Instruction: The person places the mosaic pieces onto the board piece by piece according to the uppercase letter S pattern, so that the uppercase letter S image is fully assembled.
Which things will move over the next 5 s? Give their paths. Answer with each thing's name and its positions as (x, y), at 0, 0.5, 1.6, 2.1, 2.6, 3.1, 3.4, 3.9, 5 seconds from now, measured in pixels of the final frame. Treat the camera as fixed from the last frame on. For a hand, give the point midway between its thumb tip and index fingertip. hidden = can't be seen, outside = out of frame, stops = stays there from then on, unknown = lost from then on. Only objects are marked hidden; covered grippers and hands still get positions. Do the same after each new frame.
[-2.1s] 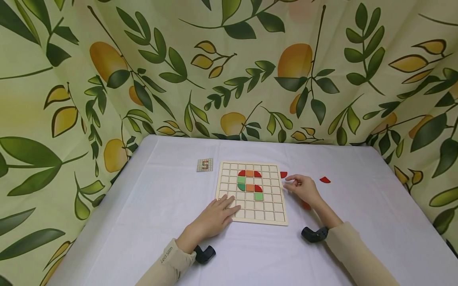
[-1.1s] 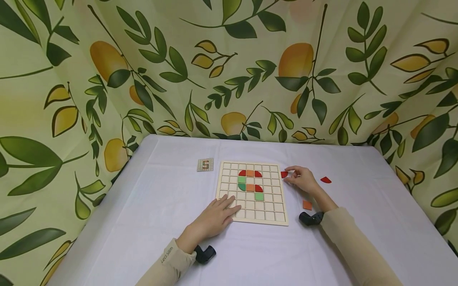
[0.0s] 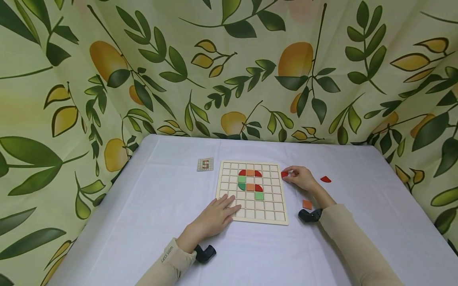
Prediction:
red quarter-circle mosaic piece: (284, 174) (285, 175) (281, 183) (278, 188) (275, 191) (272, 193) (270, 194) (267, 197) (261, 203)
right hand: (287, 176) (288, 177) (284, 185) (280, 189) (277, 193) (274, 196) (271, 197) (267, 201) (261, 206)

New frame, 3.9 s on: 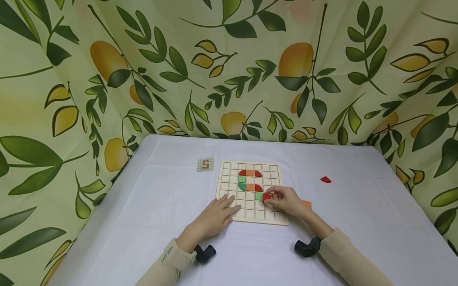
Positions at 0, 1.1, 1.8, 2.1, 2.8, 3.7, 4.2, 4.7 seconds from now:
red quarter-circle mosaic piece: (267, 197) (261, 203) stops
right hand: (267, 201) (261, 207) (260, 208) (259, 208) (260, 208) (263, 208) (267, 208) (267, 210)

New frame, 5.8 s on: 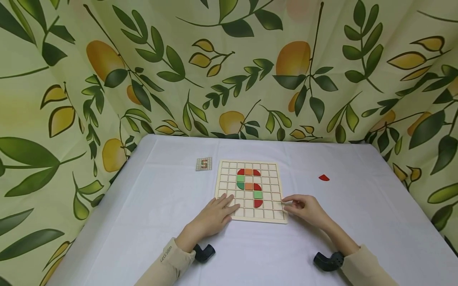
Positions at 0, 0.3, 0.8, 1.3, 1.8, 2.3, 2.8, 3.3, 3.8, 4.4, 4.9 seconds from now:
orange square mosaic piece: (306, 203) (306, 203) (306, 203) (306, 203) (305, 203) (300, 202) (294, 199) (282, 200) (273, 202) (267, 203) (260, 202)
right hand: (287, 208) (298, 207) (308, 206) (311, 207) (312, 207) (307, 205) (300, 203) (288, 204) (279, 206) (271, 206) (265, 207)

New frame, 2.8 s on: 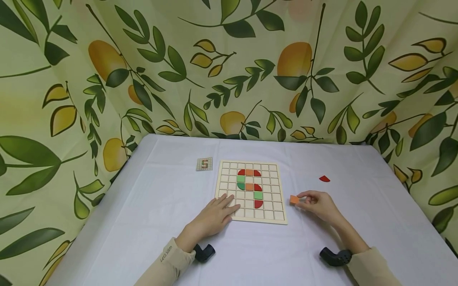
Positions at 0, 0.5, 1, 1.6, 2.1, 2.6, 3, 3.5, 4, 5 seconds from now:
orange square mosaic piece: (294, 199) (282, 201) (274, 203) (267, 203) (260, 203) (253, 204) stops
right hand: (301, 204) (288, 204) (279, 206) (272, 206) (266, 207) (258, 209) (256, 208) (254, 207) (254, 207) (268, 203)

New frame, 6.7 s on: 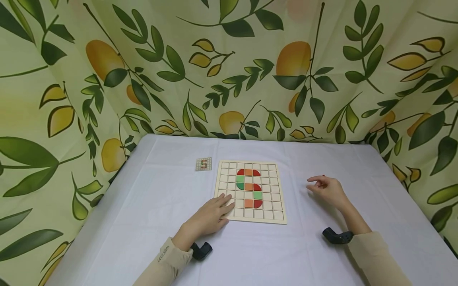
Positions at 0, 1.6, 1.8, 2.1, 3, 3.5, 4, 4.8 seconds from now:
red quarter-circle mosaic piece: (323, 176) (323, 178) (323, 178) (323, 179) (319, 179) (308, 182) (298, 185) (286, 188)
right hand: (312, 185) (329, 180) (329, 180) (331, 181) (326, 181) (315, 185) (305, 188) (292, 192)

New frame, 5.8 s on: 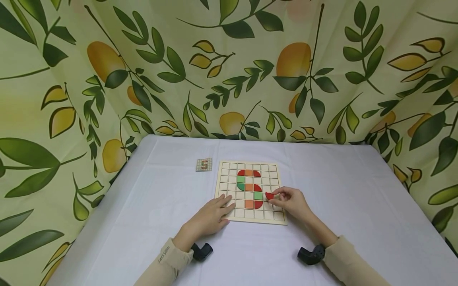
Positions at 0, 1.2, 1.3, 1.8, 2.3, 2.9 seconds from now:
red quarter-circle mosaic piece: (269, 196) (252, 203) (251, 203) (245, 203) (242, 203) hidden
right hand: (274, 201) (256, 207) (255, 207) (249, 207) (245, 206) unknown

